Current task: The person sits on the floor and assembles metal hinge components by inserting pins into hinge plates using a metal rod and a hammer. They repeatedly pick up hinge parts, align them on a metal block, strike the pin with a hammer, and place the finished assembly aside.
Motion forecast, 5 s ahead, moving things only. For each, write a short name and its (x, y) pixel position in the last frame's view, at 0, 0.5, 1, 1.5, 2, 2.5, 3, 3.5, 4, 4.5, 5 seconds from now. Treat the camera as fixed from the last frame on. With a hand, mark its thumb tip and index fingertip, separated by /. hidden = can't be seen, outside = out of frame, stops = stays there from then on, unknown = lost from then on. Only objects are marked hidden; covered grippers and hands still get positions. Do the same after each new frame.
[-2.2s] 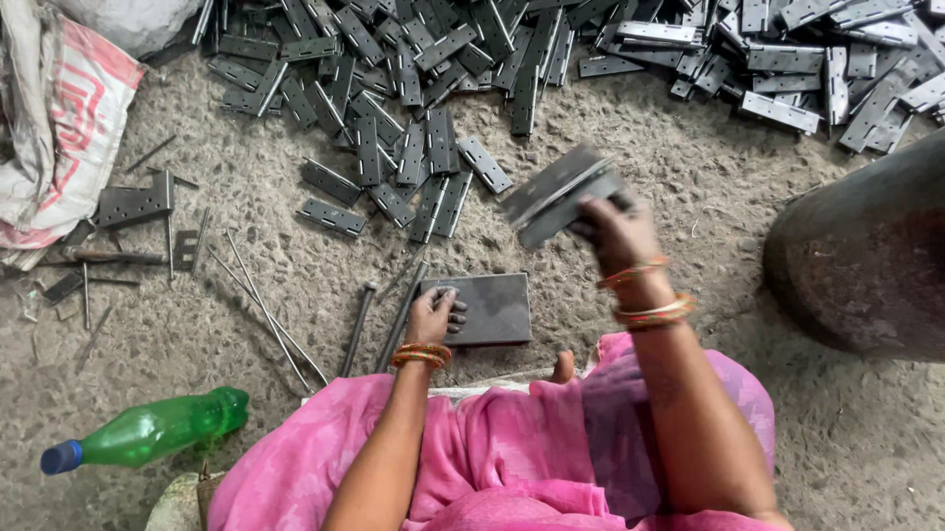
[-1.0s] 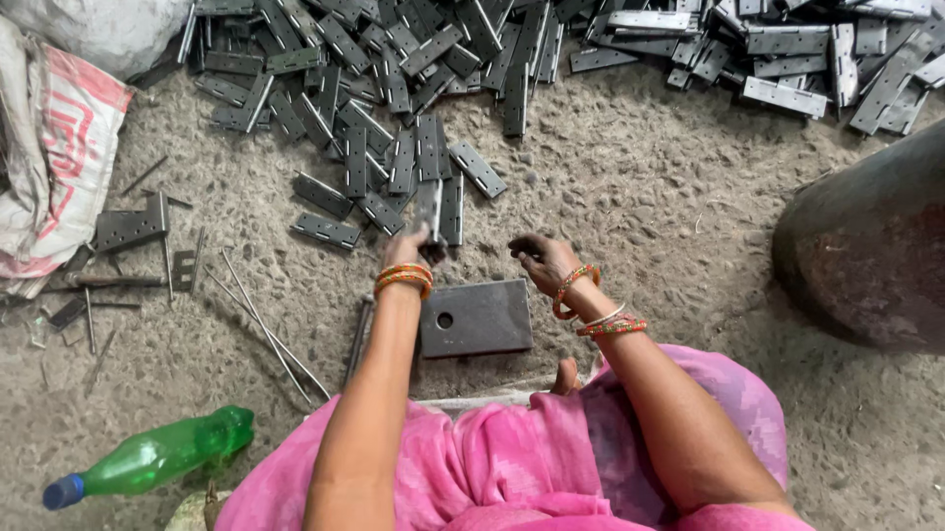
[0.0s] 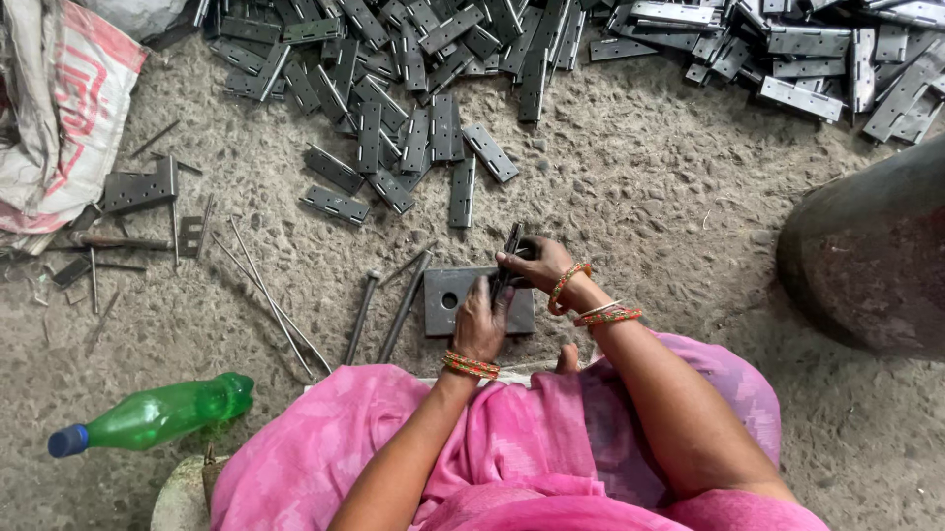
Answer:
steel hinge: (505, 265) (495, 266) (859, 61) hidden hidden hidden hidden hidden hidden hidden hidden
steel hinge: (391, 190) (391, 190) (391, 190) (391, 190) (386, 195) (373, 188) (464, 277) (516, 228) (521, 237) (514, 227) (493, 275)
left hand: (508, 287)/(491, 277) (473, 276)/(476, 283) (469, 268)/(485, 279) (411, 205)/(397, 208) (404, 222)/(386, 215) (396, 229)/(395, 220) (464, 297)/(453, 292) (515, 263)/(507, 238) (510, 270)/(483, 235) (465, 271)/(453, 258) (402, 316)/(388, 314)
right hand: (497, 256)/(504, 257) (500, 269)/(503, 261) (813, 195)/(826, 158) (681, 162)/(691, 133) (512, 248)/(512, 231) (506, 269)/(501, 262) (492, 278)/(495, 271) (523, 219)/(510, 227) (526, 223)/(518, 231) (508, 242)/(521, 215) (512, 254)/(517, 234)

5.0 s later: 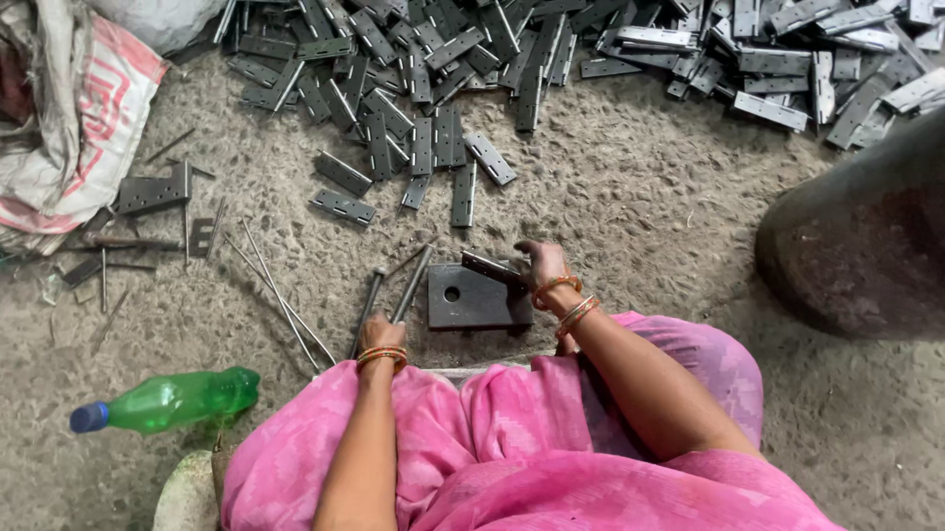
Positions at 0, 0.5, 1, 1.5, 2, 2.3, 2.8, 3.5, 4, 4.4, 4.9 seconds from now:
steel hinge: (495, 270) (499, 273) (499, 273) (497, 288) (533, 280) (528, 284) (550, 237) hidden hidden hidden hidden
steel hinge: (489, 158) (489, 158) (489, 158) (489, 158) (489, 158) (489, 158) (489, 158) (489, 158) (486, 151) (488, 173) (416, 169)
thick metal rod: (409, 292) (288, 284) (481, 286) (487, 291) (428, 273) (489, 308) (395, 284) (400, 270) (394, 295) stops
left hand: (404, 317)/(390, 315) (371, 273)/(367, 254) (470, 303)/(459, 314) (481, 316)/(464, 319) (443, 303)/(435, 302) (473, 326)/(459, 329) (386, 315)/(386, 313) (428, 278)/(420, 270) (512, 165)/(475, 148) (499, 192)/(475, 192) (439, 203)/(424, 194)
right hand: (511, 254)/(516, 236) (550, 212)/(566, 196) (530, 258)/(536, 230) (516, 268)/(525, 235) (542, 291)/(560, 280) (541, 297)/(562, 281) (575, 226)/(583, 223) (718, 165)/(721, 159) (571, 191)/(572, 180) (564, 191)/(565, 180) (537, 217)/(535, 207)

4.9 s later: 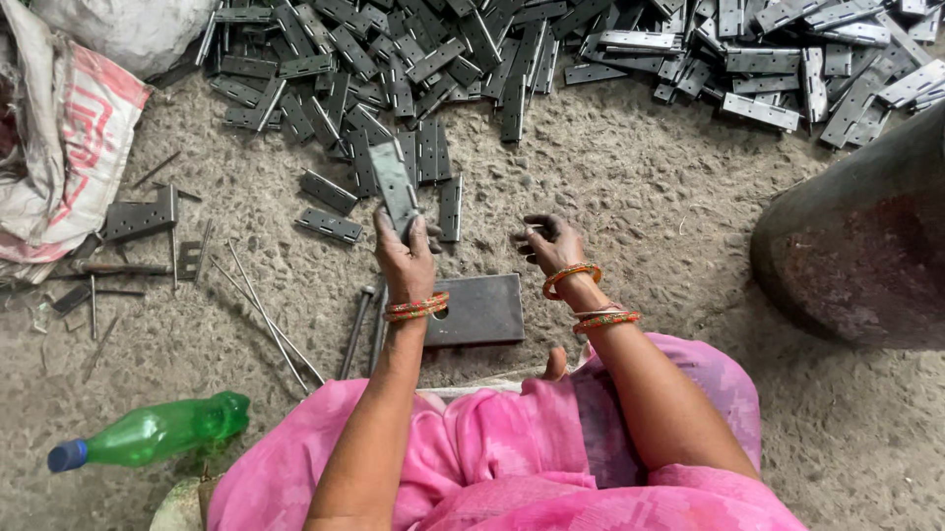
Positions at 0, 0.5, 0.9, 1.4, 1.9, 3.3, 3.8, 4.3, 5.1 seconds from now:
steel hinge: (394, 189) (464, 297) (498, 288) (488, 294) (547, 224) (520, 284) (529, 272) (502, 244) (494, 287)
steel hinge: (450, 208) (450, 208) (450, 208) (450, 208) (450, 199) (457, 289) (502, 291) (482, 287) (449, 308)
left hand: (422, 220)/(407, 211) (467, 307)/(457, 301) (494, 295)/(482, 294) (458, 278)/(475, 290) (458, 219)/(436, 210) (458, 303)/(447, 292) (493, 295)/(483, 281) (460, 305)/(454, 291) (434, 303)/(428, 293)
right hand: (526, 228)/(523, 217) (484, 283)/(493, 275) (487, 275)/(487, 271) (494, 276)/(493, 272) (544, 210)/(549, 211) (500, 268)/(508, 268) (487, 272)/(503, 275) (479, 261)/(486, 255) (473, 278)/(471, 282)

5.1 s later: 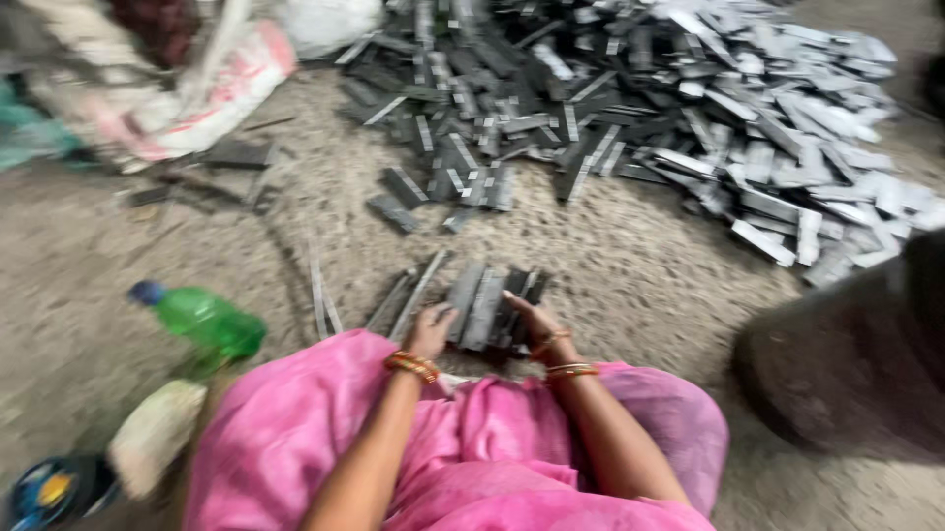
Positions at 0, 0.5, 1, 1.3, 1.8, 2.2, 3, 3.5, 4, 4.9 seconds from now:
steel hinge: (521, 299) (543, 284) (519, 298) (515, 294) (503, 298) (497, 298) (505, 302) (506, 302) (505, 306) hidden
steel hinge: (477, 305) (523, 307) (516, 300) (512, 297) (502, 299) (496, 299) (504, 303) (504, 303) (504, 309) hidden
thick metal rod: (416, 295) (416, 295) (420, 286) (421, 291) (404, 197) (492, 247) (515, 282) (478, 233) (442, 284) (433, 293)
left hand: (464, 300)/(458, 293) (484, 320)/(491, 307) (400, 306)/(396, 302) (421, 301)/(424, 309) (400, 244)/(416, 248) (467, 289)/(463, 278) (476, 301)/(472, 285) (461, 291)/(458, 285) (426, 309)/(416, 312) (421, 322)/(413, 318)
right hand: (505, 289)/(497, 296) (520, 276)/(515, 275) (497, 300)/(501, 286) (492, 300)/(498, 285) (486, 304)/(491, 289) (485, 304)/(489, 290) (487, 303)/(490, 292) (489, 306)/(495, 300) (494, 310)/(500, 295) outside

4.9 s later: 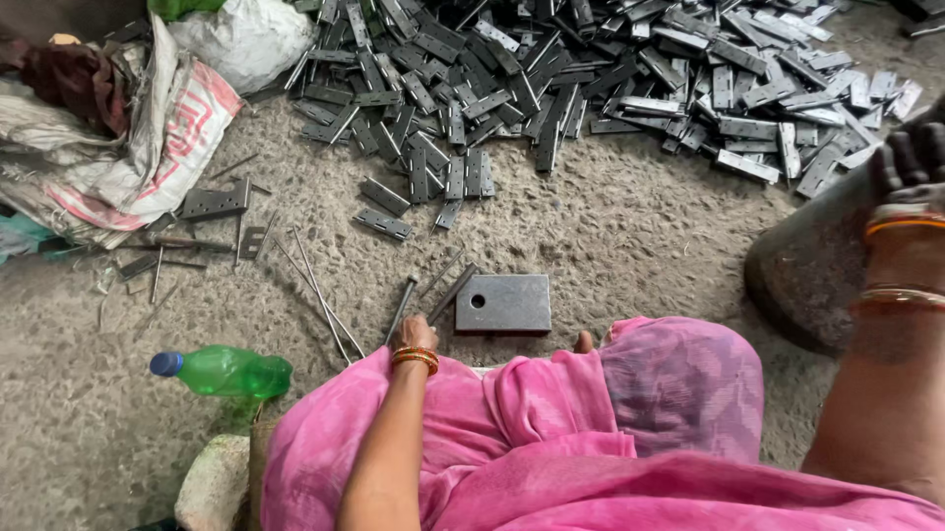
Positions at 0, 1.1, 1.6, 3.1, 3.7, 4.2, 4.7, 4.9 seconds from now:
steel hinge: (447, 212) (452, 213) (448, 242) (535, 261) (522, 260) (520, 266) (516, 271) (515, 272)
left hand: (435, 323)/(427, 321) (452, 240)/(431, 219) (440, 251)/(444, 254) (520, 295)/(512, 292) (504, 283)/(503, 280) (395, 321)/(395, 317) (430, 317)/(412, 313) (440, 304)/(427, 307)
right hand: outside (545, 245)/(545, 239) (526, 263)/(533, 252) (535, 271)/(526, 268) (523, 271)/(521, 263) (518, 276)/(515, 255) (508, 284)/(504, 264) (508, 284)/(501, 266)

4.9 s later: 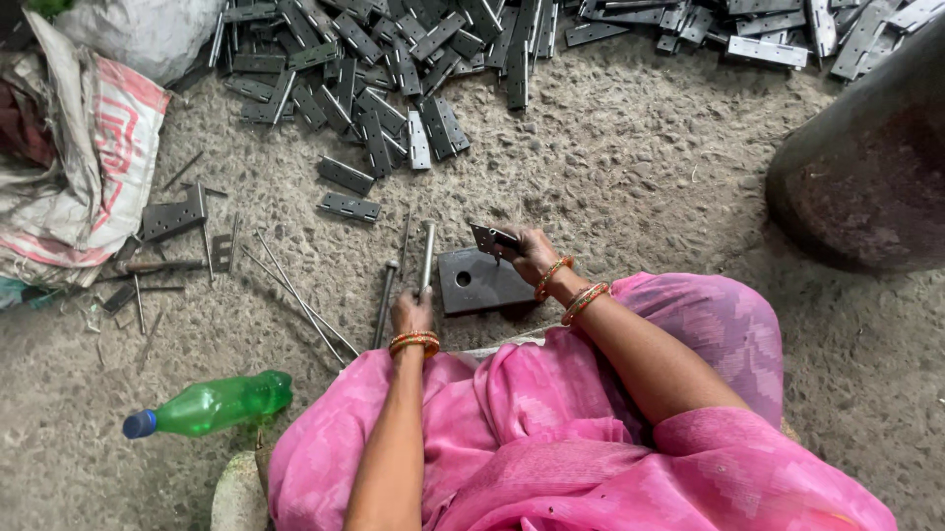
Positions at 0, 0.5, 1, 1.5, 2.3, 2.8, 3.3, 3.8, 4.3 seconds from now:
steel hinge: (498, 242) (488, 242) (488, 248) (494, 251) (499, 258) (563, 176) hidden hidden hidden
thick metal rod: (427, 267) (90, 374) (455, 217) (489, 244) (480, 257) (421, 273) (425, 281) stops
left hand: (432, 279)/(419, 283) (66, 436)/(116, 318) (442, 270)/(443, 257) (482, 282)/(468, 261) (474, 288)/(462, 273) (414, 302)/(409, 292) (415, 305)/(413, 301) (384, 245)/(370, 243) (377, 209)/(331, 217)
right hand: (497, 248)/(486, 229) (492, 248)/(478, 229) (487, 248)/(478, 233) (492, 254)/(489, 250) (495, 254)/(487, 239) (599, 163)/(598, 161) outside (521, 231)/(514, 224) (522, 229)/(519, 224)

